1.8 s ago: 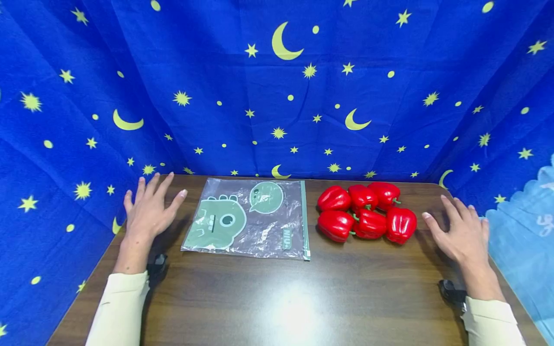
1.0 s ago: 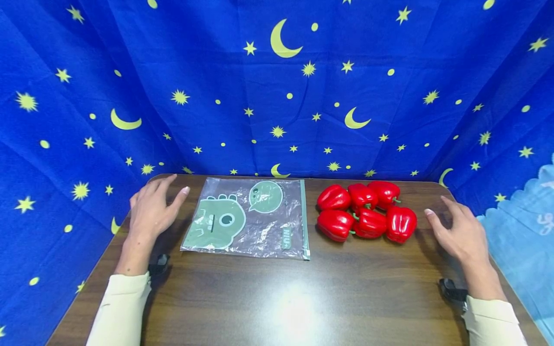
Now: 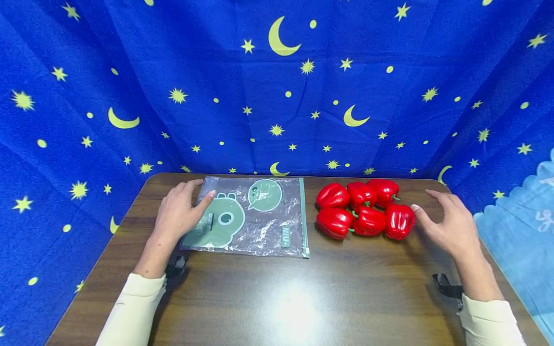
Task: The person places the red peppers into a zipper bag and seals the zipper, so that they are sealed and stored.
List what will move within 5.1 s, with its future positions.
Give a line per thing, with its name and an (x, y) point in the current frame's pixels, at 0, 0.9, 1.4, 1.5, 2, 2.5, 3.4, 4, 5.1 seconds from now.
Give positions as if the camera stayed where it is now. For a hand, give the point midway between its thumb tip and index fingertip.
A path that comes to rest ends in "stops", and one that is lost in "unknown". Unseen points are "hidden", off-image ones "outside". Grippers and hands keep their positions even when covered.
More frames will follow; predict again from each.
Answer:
red bell pepper: (334, 222) (334, 222) (334, 222) (334, 222) (334, 222) (334, 222) (334, 222) (330, 222) (307, 209)
left hand: (204, 187) (243, 191) (265, 195) (268, 195) (283, 202) (294, 203) (301, 209) (294, 207) (286, 206)
right hand: (422, 200) (390, 203) (373, 208) (369, 209) (350, 212) (338, 216) (329, 225) (327, 225) (306, 209)

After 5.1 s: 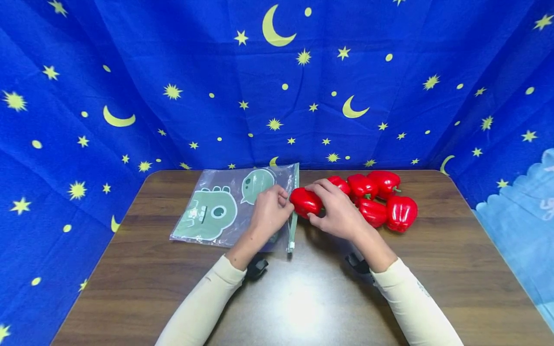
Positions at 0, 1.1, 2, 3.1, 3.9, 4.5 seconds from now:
red bell pepper: (307, 203) (296, 205) hidden hidden hidden hidden
red bell pepper: (336, 188) (336, 188) (336, 188) (332, 192) (329, 196) (324, 196)
right hand: (306, 204) (296, 206) (299, 205) (326, 192) (331, 190) (324, 193)

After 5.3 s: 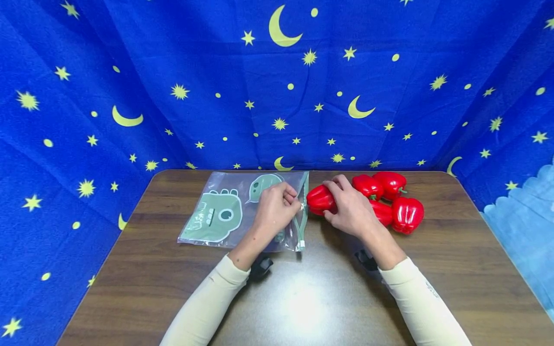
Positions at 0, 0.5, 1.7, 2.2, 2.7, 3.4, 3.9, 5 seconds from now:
red bell pepper: (323, 200) (317, 205) (307, 209) (304, 211) (297, 211) (291, 211) hidden hidden
right hand: (323, 197) (317, 203) (302, 209) (304, 210) (302, 211) (301, 212) (298, 213) (311, 206)

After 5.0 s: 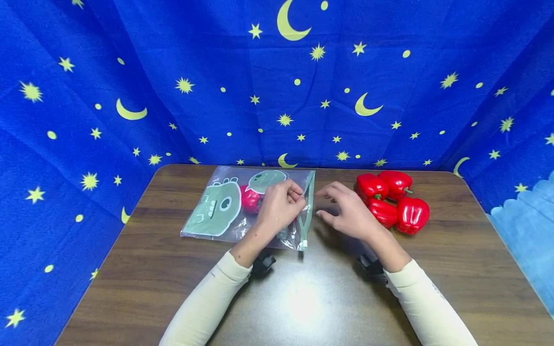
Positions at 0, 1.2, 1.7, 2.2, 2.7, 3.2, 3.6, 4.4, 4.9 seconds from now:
red bell pepper: (380, 214) (377, 214) (376, 214) (370, 212) (359, 204) (345, 200) (338, 201) (320, 205) (313, 209)
right hand: (316, 205) (368, 209) (371, 214) (367, 210) (356, 202) (343, 198) (336, 198) (319, 204) (312, 210)

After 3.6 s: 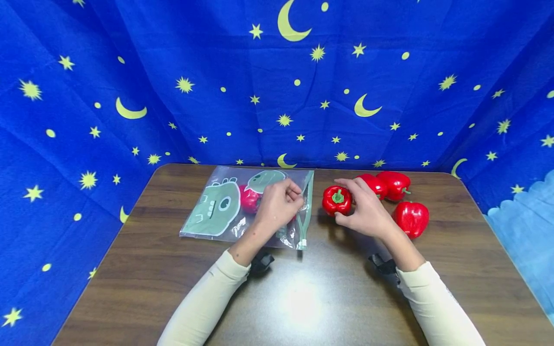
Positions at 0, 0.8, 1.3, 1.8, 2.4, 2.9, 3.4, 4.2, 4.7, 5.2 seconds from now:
red bell pepper: (338, 201) (319, 205) (312, 209) (310, 209) (299, 210) (291, 212) (283, 215) stops
right hand: (335, 199) (318, 205) (311, 210) (310, 210) (302, 209) (296, 213) (307, 209) (348, 202) (390, 201) (411, 216)

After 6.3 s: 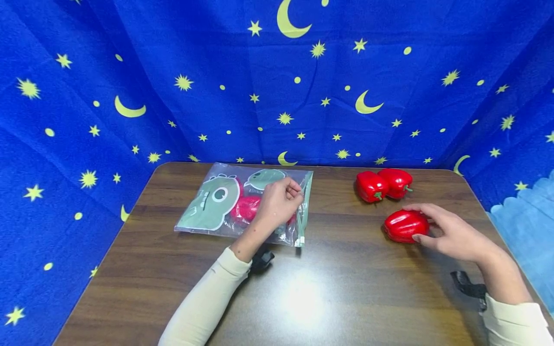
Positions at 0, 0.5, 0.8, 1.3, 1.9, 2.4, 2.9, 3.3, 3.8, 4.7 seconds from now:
red bell pepper: (407, 226) (376, 225) (361, 220) (342, 215) (321, 201) (309, 196) (300, 191) (294, 188) stops
right hand: (406, 224) (378, 224) (363, 218) (345, 214) (326, 200) (314, 195) (310, 194) (306, 191) (303, 193) (331, 184)

